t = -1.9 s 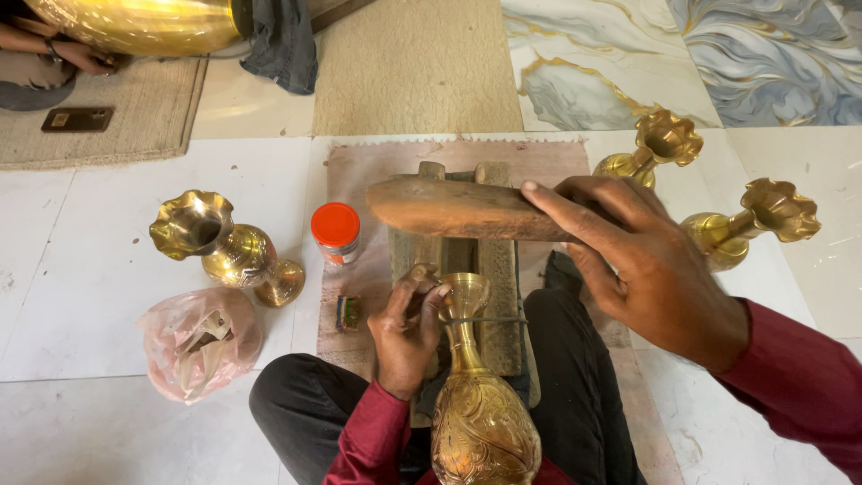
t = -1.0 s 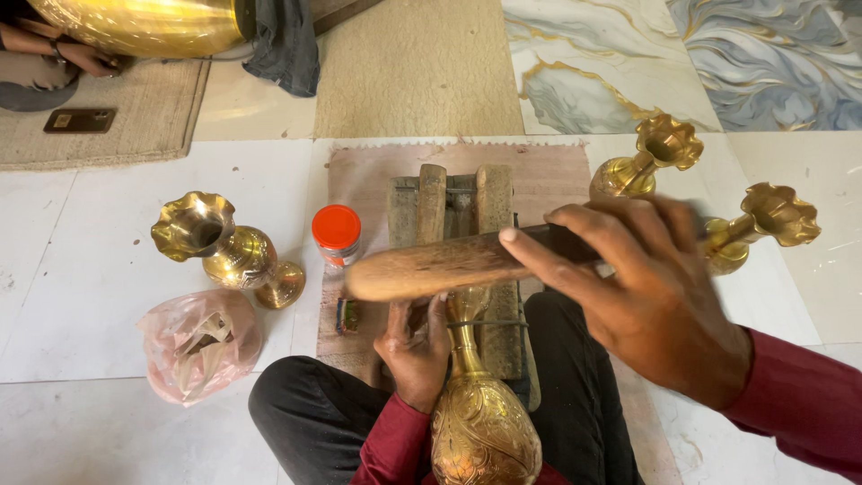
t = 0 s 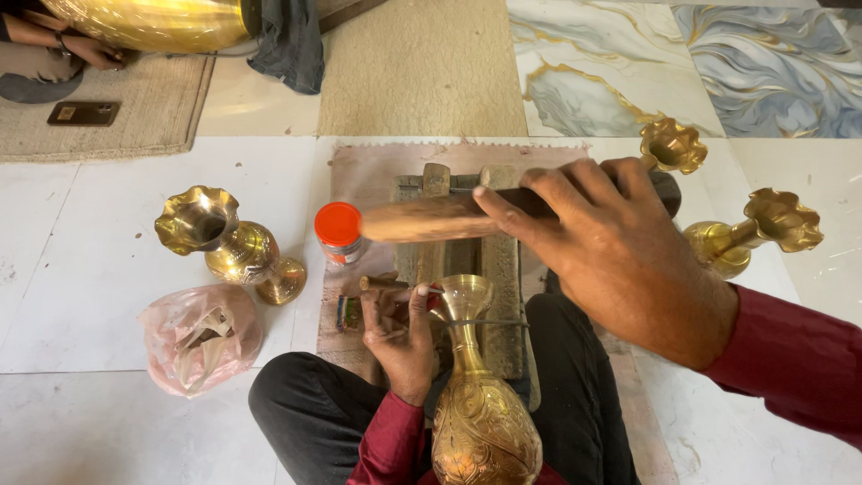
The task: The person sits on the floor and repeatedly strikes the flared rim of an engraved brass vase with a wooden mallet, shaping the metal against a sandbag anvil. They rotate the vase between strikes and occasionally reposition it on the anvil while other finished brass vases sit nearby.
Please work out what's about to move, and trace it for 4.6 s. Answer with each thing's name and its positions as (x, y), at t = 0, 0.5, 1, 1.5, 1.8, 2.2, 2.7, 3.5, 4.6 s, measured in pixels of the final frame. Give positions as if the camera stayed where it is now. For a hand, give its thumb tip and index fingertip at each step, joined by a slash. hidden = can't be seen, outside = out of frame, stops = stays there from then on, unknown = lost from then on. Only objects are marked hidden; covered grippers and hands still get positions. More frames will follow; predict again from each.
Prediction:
wooden mallet stick: (519, 212) (487, 213) (502, 215) (585, 260) (582, 290) (573, 254) (508, 229) (468, 259) (490, 218)
small metal chisel: (396, 286) (403, 289) (423, 268) (455, 270) (458, 272) (449, 274) (420, 278) hidden (388, 296)
left hand: (421, 293)/(398, 276) (425, 284)/(408, 270) (441, 285)/(437, 270) (447, 292)/(458, 263) (448, 292)/(459, 261) (446, 292)/(451, 267) (434, 288)/(431, 280) (428, 303)/(412, 290) (414, 296)/(392, 291)
right hand: (553, 241)/(492, 202) (490, 257)/(438, 215) (574, 247)/(516, 207) (607, 295)/(597, 247) (609, 315)/(575, 272) (618, 283)/(584, 243) (566, 251)/(501, 220) (503, 285)/(448, 255) (497, 253)/(458, 209)

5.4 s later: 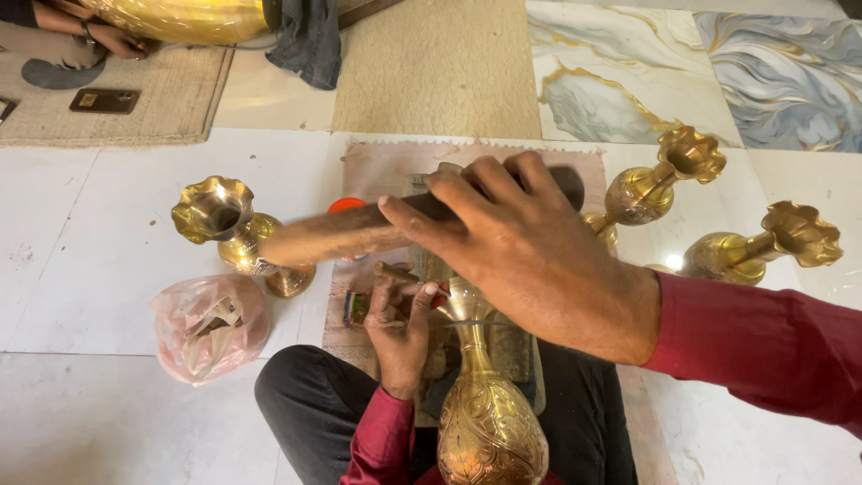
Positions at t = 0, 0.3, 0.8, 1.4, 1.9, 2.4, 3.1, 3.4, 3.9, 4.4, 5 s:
wooden mallet stick: (424, 218) (460, 208) (537, 224) (563, 262) (558, 252) (501, 226) (441, 234) (435, 260) (508, 250) (562, 275) (580, 249)
small metal chisel: (408, 280) (408, 277) (423, 279) (437, 279) (449, 278) (425, 279) (407, 297) (417, 300) (413, 304) (453, 270) (460, 269)
left hand: (431, 286)/(419, 279) (432, 287)/(418, 272) (437, 288)/(434, 281) (442, 294)/(448, 278) (443, 293)/(447, 277) (437, 290)/(435, 285) (427, 303)/(418, 301) (426, 305)/(407, 290) (431, 302)/(411, 291) (447, 288)/(450, 270) (444, 289)/(463, 262)
right hand: (459, 249)/(405, 209) (496, 235)/(442, 197) (564, 253)/(501, 216) (604, 296)/(574, 237) (595, 293)/(568, 236) (564, 248)/(507, 217) (472, 263)/(413, 234) (466, 290)/(409, 254) (495, 296)/(451, 256) (599, 308)/(565, 254) (614, 293)/(596, 235)

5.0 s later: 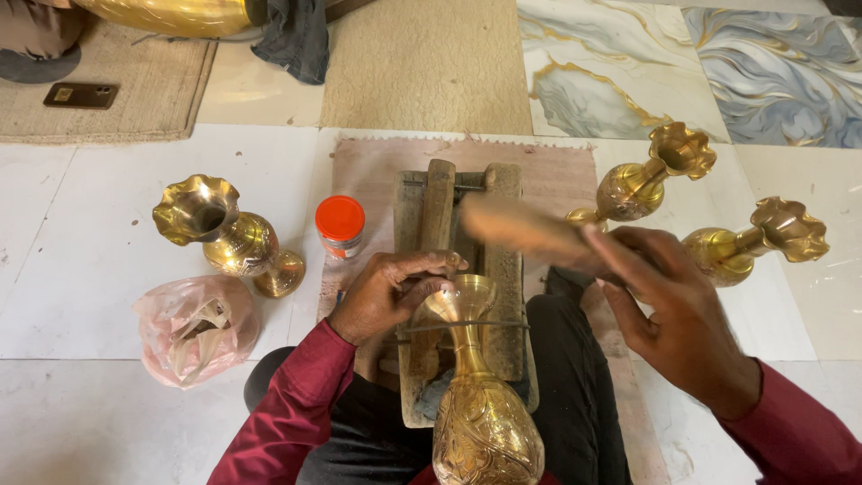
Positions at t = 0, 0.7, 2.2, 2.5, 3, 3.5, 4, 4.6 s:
wooden mallet stick: (572, 247) (568, 271) (582, 297) (589, 270) (571, 306) (601, 299) (560, 311) (669, 269)
small metal chisel: (453, 267) (448, 271) (475, 267) (472, 269) (472, 271) (469, 288) (477, 264) (487, 263)
left hand: (436, 287)/(456, 260) (436, 291)/(446, 263) (457, 289)/(484, 257) (456, 288)/(487, 255) (459, 293)/(474, 259) (456, 306)/(486, 276) (463, 284)/(490, 249) (472, 282)/(500, 247)
right hand: (607, 290)/(589, 232) (607, 309)/(581, 256) (606, 319)/(579, 276) (626, 302)/(625, 254) (600, 337)/(574, 290) (628, 325)/(623, 288) (590, 350)/(575, 295) (631, 313)/(654, 268)

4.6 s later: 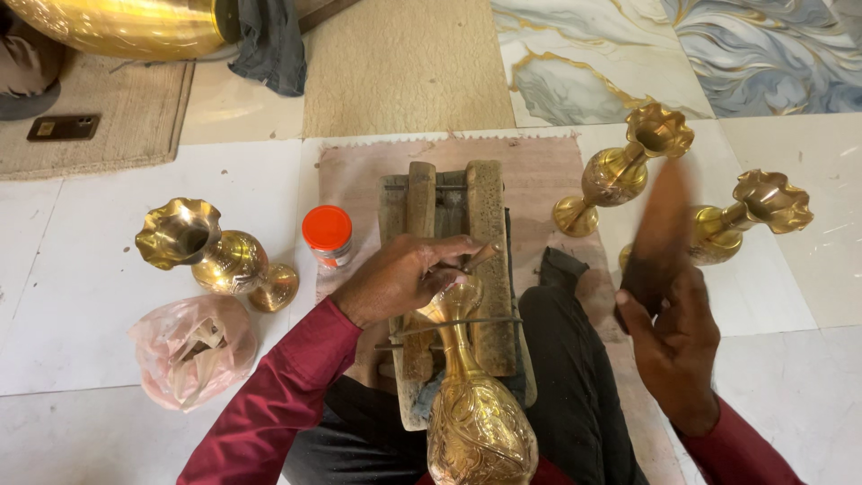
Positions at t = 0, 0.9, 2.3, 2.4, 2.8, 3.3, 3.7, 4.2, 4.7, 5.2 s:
wooden mallet stick: (655, 252) (606, 299) (581, 324) (554, 334) (622, 311) (615, 347) (552, 347) (626, 327) (584, 331) (594, 334)
small metal chisel: (475, 260) (491, 289) (502, 273) (500, 277) (507, 285) (513, 294) (519, 273) (520, 273) (518, 275) (519, 286)
left hand: (462, 281)/(487, 243) (471, 301)/(497, 280) (488, 290)/(518, 258) (478, 290)/(512, 260) (485, 297)/(518, 272) (472, 297)/(520, 285) (481, 285)/(521, 266) (476, 282)/(522, 267) (492, 287)/(530, 266) (489, 298)/(528, 278)
right hand: (621, 298)/(639, 252) (624, 329)/(627, 295) (584, 356)/(586, 303) (566, 369)/(557, 316) (597, 349)/(615, 312) (603, 366)/(632, 340) (557, 380)/(558, 328) (607, 352)/(634, 308) (582, 371)/(596, 321) (578, 366)/(598, 324)

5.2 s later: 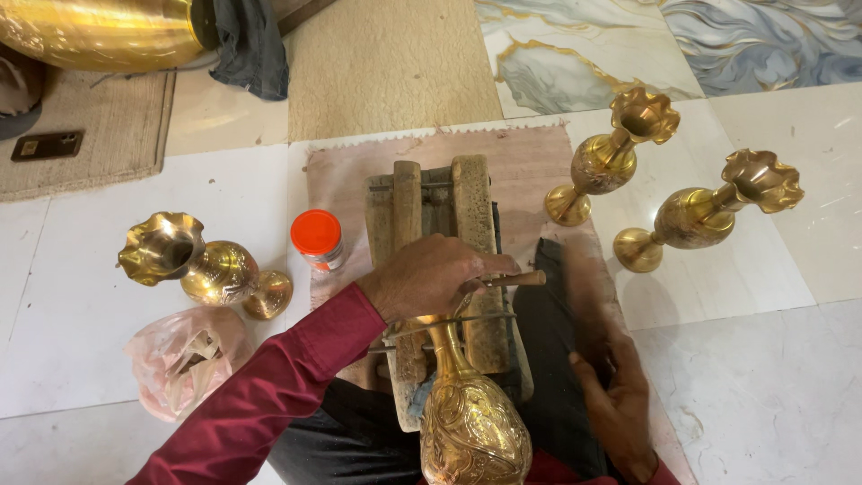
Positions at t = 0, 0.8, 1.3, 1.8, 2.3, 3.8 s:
wooden mallet stick: (590, 323) (572, 327) (544, 309) (554, 281) (593, 217) (609, 219)
small metal chisel: (512, 280) (460, 249) (455, 246) (467, 248) (464, 250) (480, 242)
left hand: (483, 293)/(520, 271) (468, 253)/(494, 214) (461, 276)/(461, 232) (466, 274)/(473, 230) (465, 273)/(467, 232) (463, 271)/(484, 228)
right hand: (575, 356)/(594, 314) (568, 374)/(586, 323) (557, 351)/(555, 297) (580, 319)/(560, 268) (603, 267)/(598, 200) (597, 272)/(611, 206)

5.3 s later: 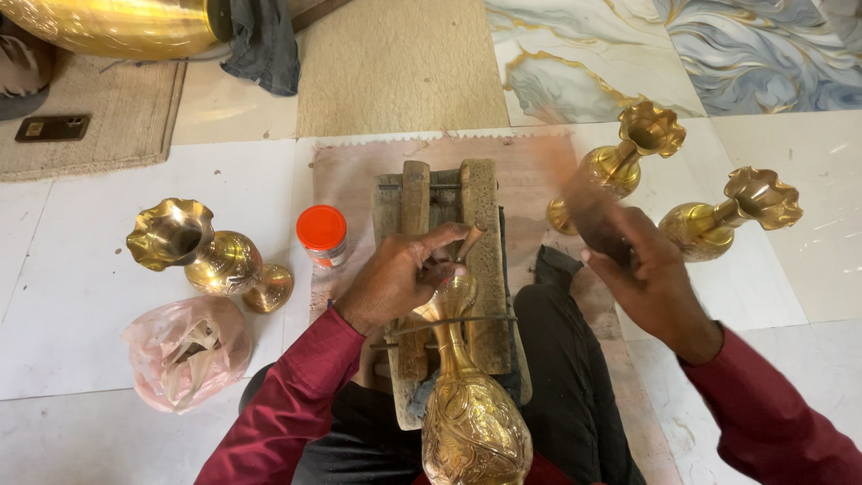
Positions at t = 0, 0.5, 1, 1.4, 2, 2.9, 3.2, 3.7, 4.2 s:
wooden mallet stick: (593, 209) (607, 242) (549, 260) (548, 204) (563, 206) (532, 249) (531, 168) (514, 161) (524, 181)
small metal chisel: (466, 245) (468, 250) (442, 253) (442, 250) (450, 246) (418, 258) (419, 259) (424, 256) (430, 257)
left hand: (451, 274)/(470, 227) (456, 274)/(475, 225) (443, 278)/(440, 234) (445, 277)/(446, 228) (446, 278)/(450, 233) (429, 281)/(419, 241) (428, 280)/(419, 240) (431, 280)/(428, 246) (432, 279)/(430, 243)
right hand: (589, 260)/(591, 197) (598, 264)/(603, 205) (580, 281)/(551, 238) (578, 243)/(564, 185) (576, 239)/(572, 175) (577, 283)/(535, 232) (562, 231)/(534, 165) (552, 225)/(521, 161) (546, 230)/(524, 165)

